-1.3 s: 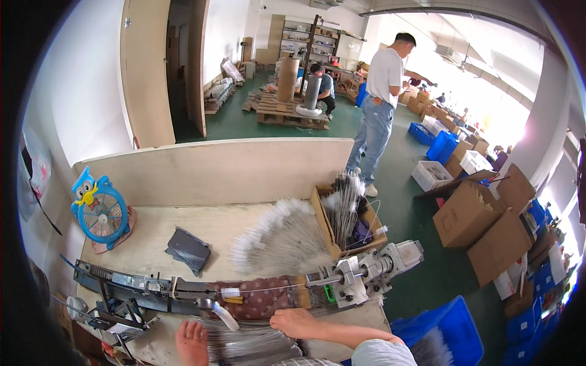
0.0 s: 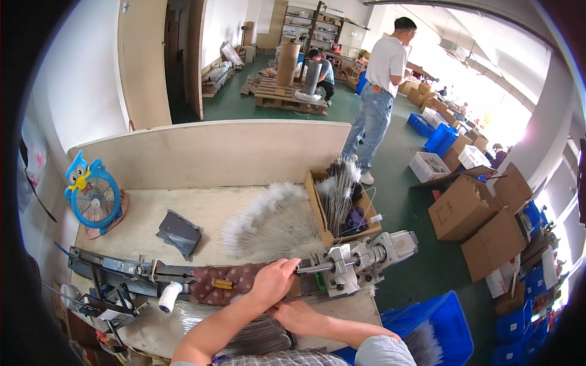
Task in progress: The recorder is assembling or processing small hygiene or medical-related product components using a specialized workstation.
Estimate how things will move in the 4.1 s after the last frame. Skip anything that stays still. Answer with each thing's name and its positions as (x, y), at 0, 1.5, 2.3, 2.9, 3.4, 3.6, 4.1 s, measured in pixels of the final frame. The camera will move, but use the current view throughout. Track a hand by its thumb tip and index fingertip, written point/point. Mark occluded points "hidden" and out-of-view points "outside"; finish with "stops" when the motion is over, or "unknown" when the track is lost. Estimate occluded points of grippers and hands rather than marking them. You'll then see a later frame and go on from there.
small brass bristle clip: (223, 285) hidden hidden hidden (227, 297) (228, 299) (239, 272)
white-wrapped clamp lever: (170, 296) (170, 296) (212, 302) (207, 300) (197, 298) stops
thin wire brush stem: hidden (206, 278) (232, 276) (249, 274) (249, 274) (249, 274) hidden
left hand: (291, 274)/(297, 262) (215, 309)/(218, 305) (210, 296)/(209, 307) (195, 297)/(187, 293) (136, 308)/(143, 311) (138, 311)/(143, 312) (219, 286)/(225, 287)
right hand: (280, 316)/(273, 311) (215, 283)/(218, 278) (206, 282)/(210, 280) (224, 289)/(218, 279) (234, 299)/(231, 288) (240, 303)/(233, 294) (250, 274)/(246, 265)

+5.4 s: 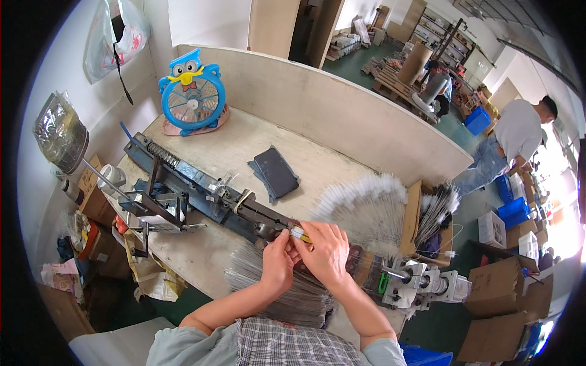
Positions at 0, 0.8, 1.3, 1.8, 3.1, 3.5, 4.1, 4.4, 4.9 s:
white-wrapped clamp lever: (287, 255) (287, 255) (287, 255) (287, 255) (287, 255) (287, 255) (287, 255) (289, 260) (269, 243)
white bristle tuft: (297, 232) (295, 235) (294, 234) (296, 236) (351, 251) stops
left hand: (281, 231)/(297, 235) (295, 236)/(300, 233) (297, 237)/(302, 233) (298, 237)/(300, 233) (267, 231)/(289, 234) (179, 235)/(180, 229) (174, 246)/(160, 235) (252, 249)/(255, 242) (241, 224)/(265, 242)
right hand: (299, 240)/(306, 224) (309, 245)/(308, 232) (311, 244)/(311, 233) (310, 244)/(311, 232) (321, 253)/(321, 244) (309, 289)/(311, 285) (317, 286)/(320, 286) (320, 288)/(323, 287) (336, 290)/(335, 286)

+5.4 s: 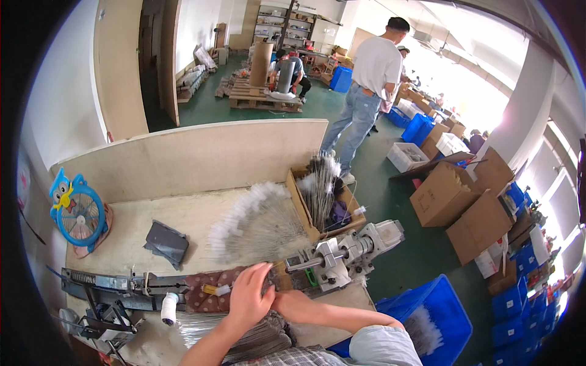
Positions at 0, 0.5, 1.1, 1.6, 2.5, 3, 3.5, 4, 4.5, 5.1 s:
small brass bristle clip: (210, 289) (210, 289) (210, 289) (210, 289) (210, 289) (216, 296) (222, 302) (230, 275) (230, 282) (208, 284)
white-wrapped clamp lever: (169, 308) (169, 308) (169, 308) (169, 308) (201, 310) (197, 308) (194, 308) (194, 308) hidden hidden
thin wire brush stem: hidden hidden (240, 232) (227, 276) (174, 288) (185, 290) (196, 292) (196, 292) hidden hidden
white bristle tuft: hidden hidden hidden hidden hidden hidden hidden (218, 290) (206, 281) (202, 284)
left hand: (266, 285)/(267, 270) (276, 258)/(278, 250) (231, 322)/(233, 315) (216, 321)/(214, 313) (211, 304)/(212, 305) (205, 308)/(196, 310) (136, 331)/(143, 332) (214, 299)/(221, 299) (210, 287)/(214, 287) (196, 289)/(210, 289)
right hand: (274, 308)/(268, 304) (278, 310)/(273, 305) (287, 254)/(280, 248) (247, 278)/(248, 274) (205, 286)/(202, 281) (219, 297)/(216, 290) (227, 303)/(227, 296) (239, 276)/(237, 270) (240, 281)/(237, 273) (209, 281)/(211, 278)

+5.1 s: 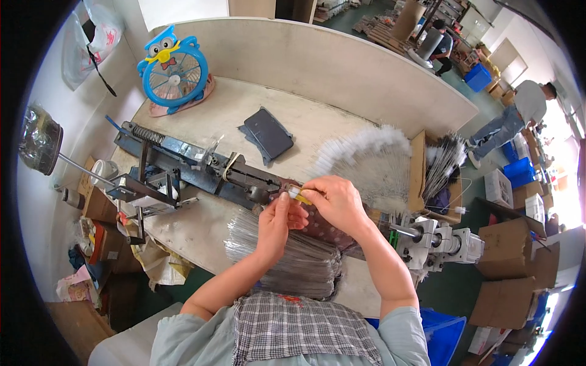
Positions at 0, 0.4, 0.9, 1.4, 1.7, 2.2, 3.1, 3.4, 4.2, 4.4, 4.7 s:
white bristle tuft: (293, 192) (292, 191) (300, 192) (293, 193) (294, 193) (296, 193) (310, 205) stops
left hand: (286, 195)/(299, 202) (278, 193)/(292, 195) (296, 197)/(297, 193) (288, 197)/(293, 196) (289, 198)/(293, 197) (293, 198)/(295, 194) (280, 193)/(294, 195) (268, 195)/(295, 193) (123, 215)/(131, 217) (146, 217)/(156, 217) (216, 217)/(222, 212)
right hand: (307, 195)/(309, 193) (299, 202)/(303, 184) (315, 205)/(313, 194) (305, 206)/(304, 189) (308, 205)/(310, 188) (309, 205)/(311, 194) (324, 210)/(325, 201) (326, 213)/(327, 205) (334, 253)/(336, 248) (335, 256)/(335, 250) (345, 256)/(343, 250)

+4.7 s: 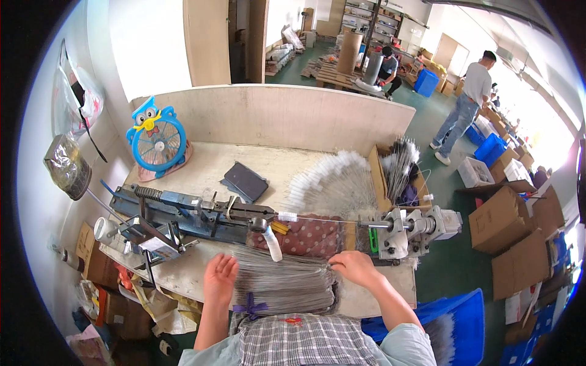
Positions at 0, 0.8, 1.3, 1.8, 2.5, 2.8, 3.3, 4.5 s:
small brass bristle clip: (279, 227) (279, 227) (279, 227) (279, 227) (279, 227) (278, 226) (281, 238) (318, 229)
white-wrapped clamp lever: (272, 244) (272, 244) (272, 244) (250, 247) (269, 248) (263, 240) (264, 245) (264, 245)
thin wire brush stem: hidden hidden (327, 190) (286, 216) (273, 212) (283, 215) (297, 219) (297, 219)
left hand: (214, 258)/(218, 254) (244, 239)/(260, 250) (343, 216)/(344, 209) (263, 245)/(276, 254) (273, 243)/(271, 248) (276, 249)/(271, 250) (184, 253)/(191, 255) (304, 225)/(309, 224)
right hand: (334, 267)/(331, 263) (400, 235)/(395, 230) (358, 215)/(355, 211) (290, 226)/(292, 222) (285, 222)/(283, 219) (283, 232)/(283, 223) (287, 242)/(289, 236) (326, 230)/(324, 223)

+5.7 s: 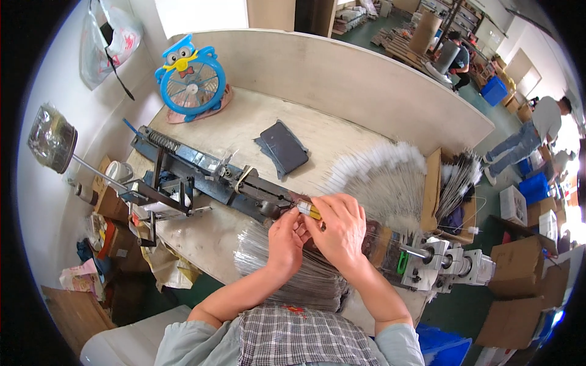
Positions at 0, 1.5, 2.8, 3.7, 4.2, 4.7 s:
small brass bristle clip: (312, 212) (302, 204) (310, 215) (304, 212) stops
white-wrapped clamp lever: (286, 234) (286, 234) (286, 234) (286, 234) (304, 240) (252, 217)
white bristle tuft: (303, 208) (297, 209) (316, 214) stops
left hand: (290, 210)/(303, 210) (304, 214)/(305, 210) (271, 206)/(305, 207) (148, 230)/(159, 232) (313, 228)/(317, 236) (250, 219)/(277, 236)
right hand: (310, 217)/(316, 200) (318, 221)/(314, 207) (336, 231)/(339, 224) (344, 266)/(345, 265) (357, 272)/(352, 263) (436, 244)/(435, 231)

